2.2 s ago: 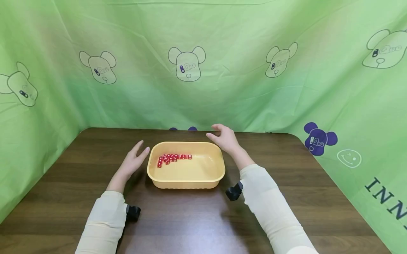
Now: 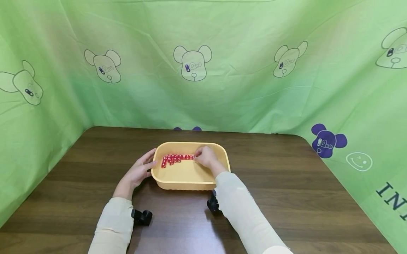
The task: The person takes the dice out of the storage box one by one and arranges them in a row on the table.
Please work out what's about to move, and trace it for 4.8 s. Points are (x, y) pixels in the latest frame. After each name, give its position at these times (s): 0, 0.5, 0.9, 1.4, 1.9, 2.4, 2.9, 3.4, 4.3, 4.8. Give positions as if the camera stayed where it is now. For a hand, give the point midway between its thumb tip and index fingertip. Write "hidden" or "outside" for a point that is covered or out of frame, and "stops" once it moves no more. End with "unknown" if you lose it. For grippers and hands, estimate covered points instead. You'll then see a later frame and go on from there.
red die with white pips: (194, 158) (194, 158) (194, 158) (194, 152) (210, 139) (230, 137) (235, 152) (233, 167) (232, 172) (232, 172)

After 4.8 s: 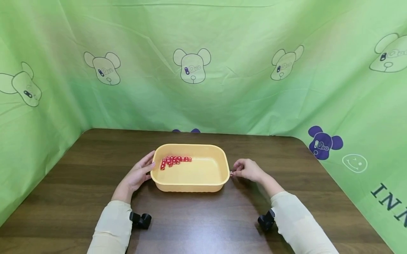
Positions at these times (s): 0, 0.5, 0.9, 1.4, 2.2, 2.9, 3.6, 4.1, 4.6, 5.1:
right hand: (244, 171) (245, 153) (233, 144) (214, 143) (200, 154) (200, 157) (200, 161) (201, 162) (201, 161) (202, 154)

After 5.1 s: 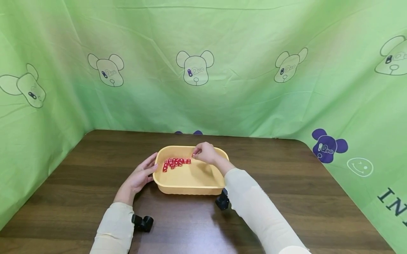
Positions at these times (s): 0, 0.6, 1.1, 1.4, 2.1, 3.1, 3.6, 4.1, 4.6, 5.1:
red die with white pips: (193, 156) (209, 144) (233, 148) (239, 158) (240, 174) (237, 176) stops
right hand: (205, 156) (220, 146) (244, 149) (250, 159) (251, 175) (248, 177) (250, 161) (241, 144) (223, 140) (206, 144)

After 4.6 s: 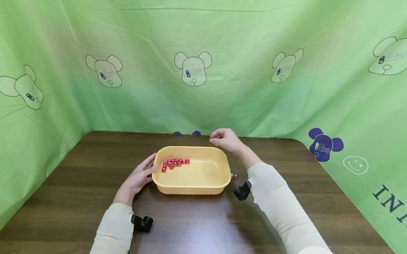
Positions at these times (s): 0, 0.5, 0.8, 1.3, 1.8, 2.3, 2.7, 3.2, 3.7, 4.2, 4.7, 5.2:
red die with white pips: (187, 162) (187, 162) (187, 162) (187, 162) (187, 162) (187, 161) (187, 161) (186, 162) (191, 155) (202, 147) (220, 143) (236, 153)
right hand: (221, 140) (204, 144) (196, 149) (195, 155) (195, 159) (197, 162) (198, 164) (198, 163) (201, 156) (212, 148) (229, 145) (246, 155)

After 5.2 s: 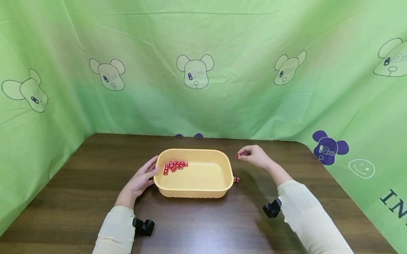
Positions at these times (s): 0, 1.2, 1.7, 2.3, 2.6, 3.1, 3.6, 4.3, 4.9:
red die with white pips: (238, 156) (241, 178) stops
right hand: (249, 157) (252, 179) (252, 178) (249, 158) (242, 148) (224, 142) (207, 146) (195, 157) (195, 161)

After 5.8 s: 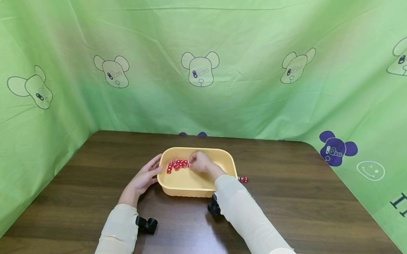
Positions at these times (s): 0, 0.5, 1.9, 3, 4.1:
red die with white pips: (189, 164) (190, 161) (236, 147) (254, 171) (251, 179)
right hand: (201, 166) (201, 165) (246, 148) (267, 173) (262, 181)

